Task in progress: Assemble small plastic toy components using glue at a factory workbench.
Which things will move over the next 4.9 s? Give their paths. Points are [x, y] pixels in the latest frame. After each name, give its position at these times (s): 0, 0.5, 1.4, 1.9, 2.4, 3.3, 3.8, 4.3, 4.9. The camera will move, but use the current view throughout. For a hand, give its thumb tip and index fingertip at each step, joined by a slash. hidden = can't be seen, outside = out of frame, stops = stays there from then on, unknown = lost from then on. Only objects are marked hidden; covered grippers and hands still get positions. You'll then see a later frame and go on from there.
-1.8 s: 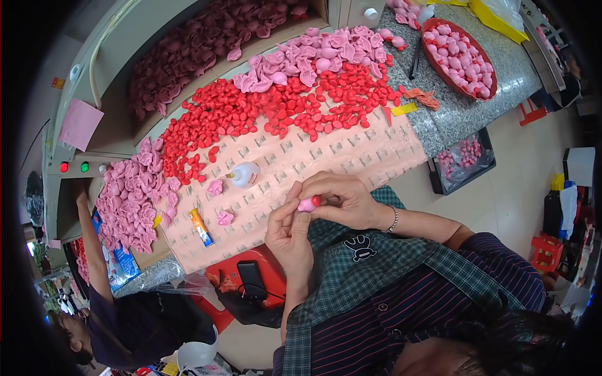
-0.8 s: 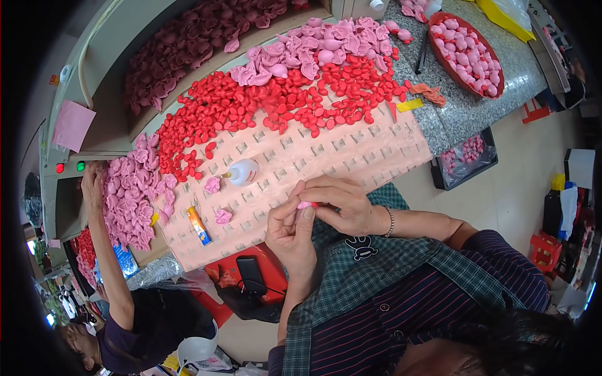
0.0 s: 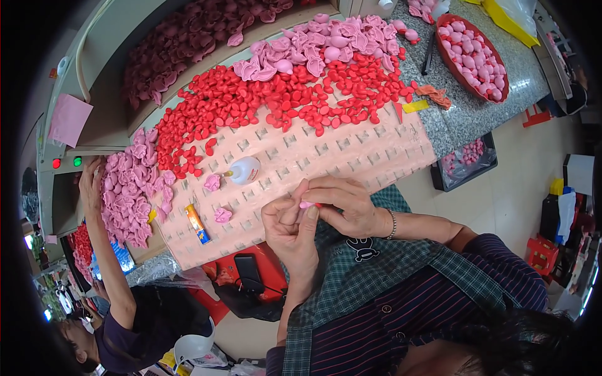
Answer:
pink toy figure with red base: [309, 205] [311, 203] [315, 196] [317, 193] [318, 192] [309, 198] [316, 193] stops
left hand: [312, 207]/[289, 202] [314, 206]/[292, 201] [317, 201]/[297, 195] [318, 196]/[301, 192] [318, 195]/[301, 191] [310, 201]/[294, 196] [315, 197]/[298, 193] stops
right hand: [317, 208]/[308, 198] [319, 207]/[309, 196] [323, 198]/[309, 191] [323, 199]/[311, 190] [323, 198]/[312, 189] [314, 203]/[304, 193] [321, 200]/[310, 191] [322, 195]/[310, 188] [325, 194]/[311, 186]

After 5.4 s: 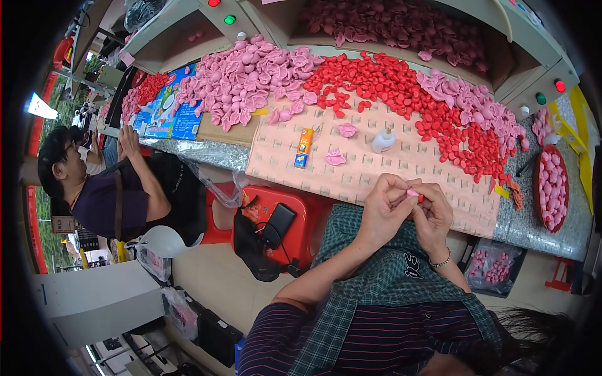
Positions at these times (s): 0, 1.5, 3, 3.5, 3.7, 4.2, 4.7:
pink toy figure with red base: [415, 195] [423, 195] [478, 197] [478, 195] [480, 197] [482, 197] [482, 192]
bunch of pink and red toy figures: hidden hidden [472, 53] [477, 48] [480, 46] [513, 96] [360, 68]
left hand: [414, 197]/[406, 188] [418, 198]/[413, 184] [465, 48]/[467, 44] [460, 27]/[457, 27] [480, 36]/[477, 38] [506, 87]/[494, 89] [317, 44]/[328, 43]
right hand: [414, 202]/[414, 189] [422, 202]/[428, 191] [473, 198]/[484, 192] [472, 199]/[484, 191] [474, 200]/[486, 192] [476, 199]/[487, 193] [474, 194]/[486, 184]

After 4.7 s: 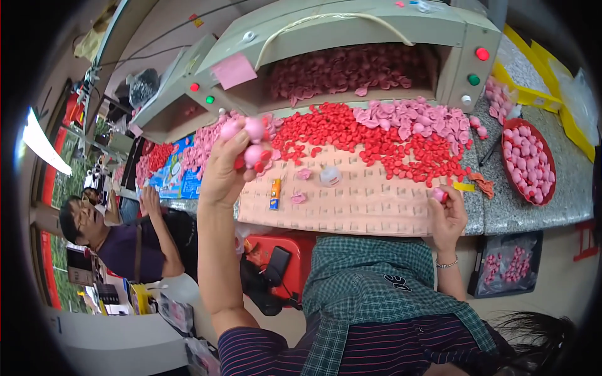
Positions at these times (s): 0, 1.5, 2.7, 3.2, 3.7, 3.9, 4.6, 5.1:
pink toy figure with red base: [439, 196] [469, 200] [460, 194] [462, 194] [467, 197] [460, 194] [465, 196] [469, 197]
bunch of pink and red toy figures: [248, 143] [217, 113] [213, 111] stops
left hand: [242, 128]/[255, 122] [224, 107]/[223, 109] [209, 112]/[206, 112] [208, 110]/[210, 111] [210, 108]/[211, 109] [211, 109]/[211, 109] [218, 101]/[220, 105] [203, 110]/[201, 109]
right hand: [433, 200]/[441, 187] [466, 206]/[474, 194] [456, 197]/[465, 186] [459, 198]/[466, 186] [462, 201]/[469, 190] [456, 198]/[464, 185] [462, 201]/[471, 189] [465, 201]/[476, 190]

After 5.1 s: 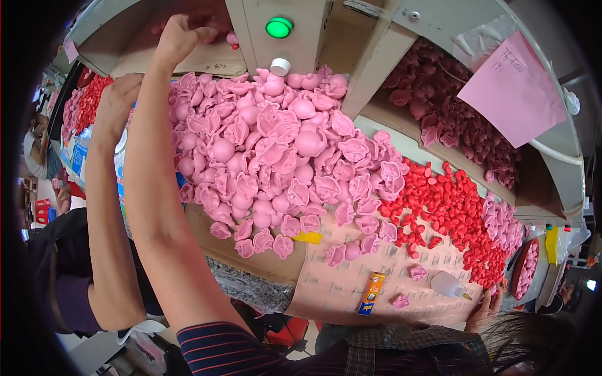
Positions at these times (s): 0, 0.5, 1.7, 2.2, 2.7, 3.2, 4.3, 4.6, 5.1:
pink toy figure with red base: [209, 34] [206, 34] [140, 90] [147, 174] [139, 207] [109, 205] [95, 172] [98, 166] hidden
left hand: [205, 29]/[201, 25] [203, 26]/[192, 24] [124, 102]/[137, 61] [169, 176]/[142, 141] [169, 205]/[84, 210] [122, 202]/[89, 200] [99, 164]/[89, 174] [102, 160]/[89, 169] [113, 164]/[99, 151]
right hand: [491, 294]/[498, 285] [491, 293]/[498, 284] [489, 290]/[494, 281] [486, 288]/[492, 279] [486, 286]/[491, 278] [486, 284]/[492, 276] [488, 290]/[494, 281] [486, 282]/[493, 273] [488, 284]/[494, 276]

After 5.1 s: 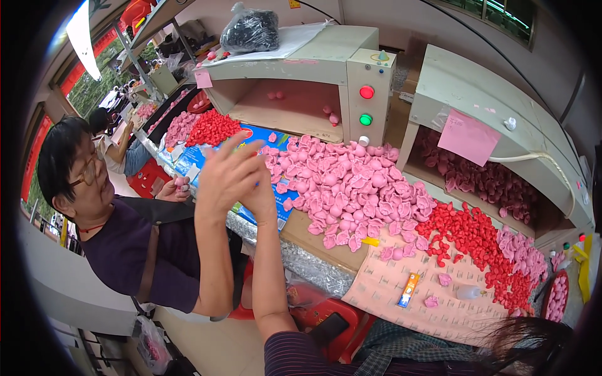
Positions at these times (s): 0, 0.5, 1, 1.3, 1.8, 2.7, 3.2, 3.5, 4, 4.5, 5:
pink toy figure with red base: hidden hidden hidden hidden [517, 315] [512, 316] [499, 323] [487, 330] stops
left hand: [254, 168]/[246, 156] [241, 174]/[243, 171] [224, 177]/[220, 167] [221, 184]/[221, 169] [221, 190]/[223, 176] [335, 232]/[338, 223] [489, 324]/[491, 312] [483, 330]/[488, 318] stops

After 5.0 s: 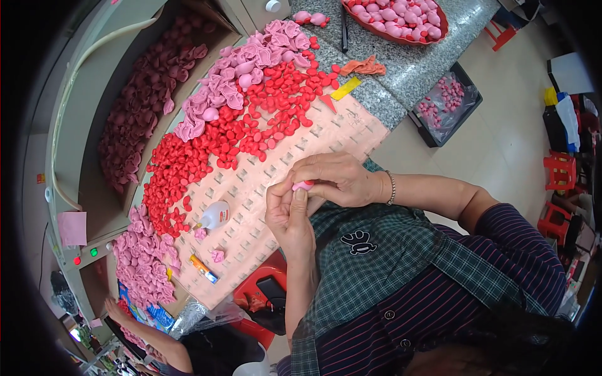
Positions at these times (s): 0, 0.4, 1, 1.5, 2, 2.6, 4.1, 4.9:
pink toy figure with red base: [303, 185] [303, 186] [304, 187] [314, 179] [322, 174] [317, 167] [293, 191] [287, 179]
left hand: [299, 190]/[294, 179] [299, 191]/[291, 178] [304, 190]/[295, 177] [312, 183]/[305, 169] [316, 182]/[312, 168] [310, 174]/[308, 165] [275, 201]/[276, 186] [296, 192]/[271, 183]
right hand: [308, 190]/[296, 180] [308, 192]/[296, 182] [310, 190]/[298, 179] [317, 184]/[303, 177] [323, 180]/[310, 172] [322, 175]/[307, 165] [300, 199]/[282, 187] [302, 171]/[278, 171]

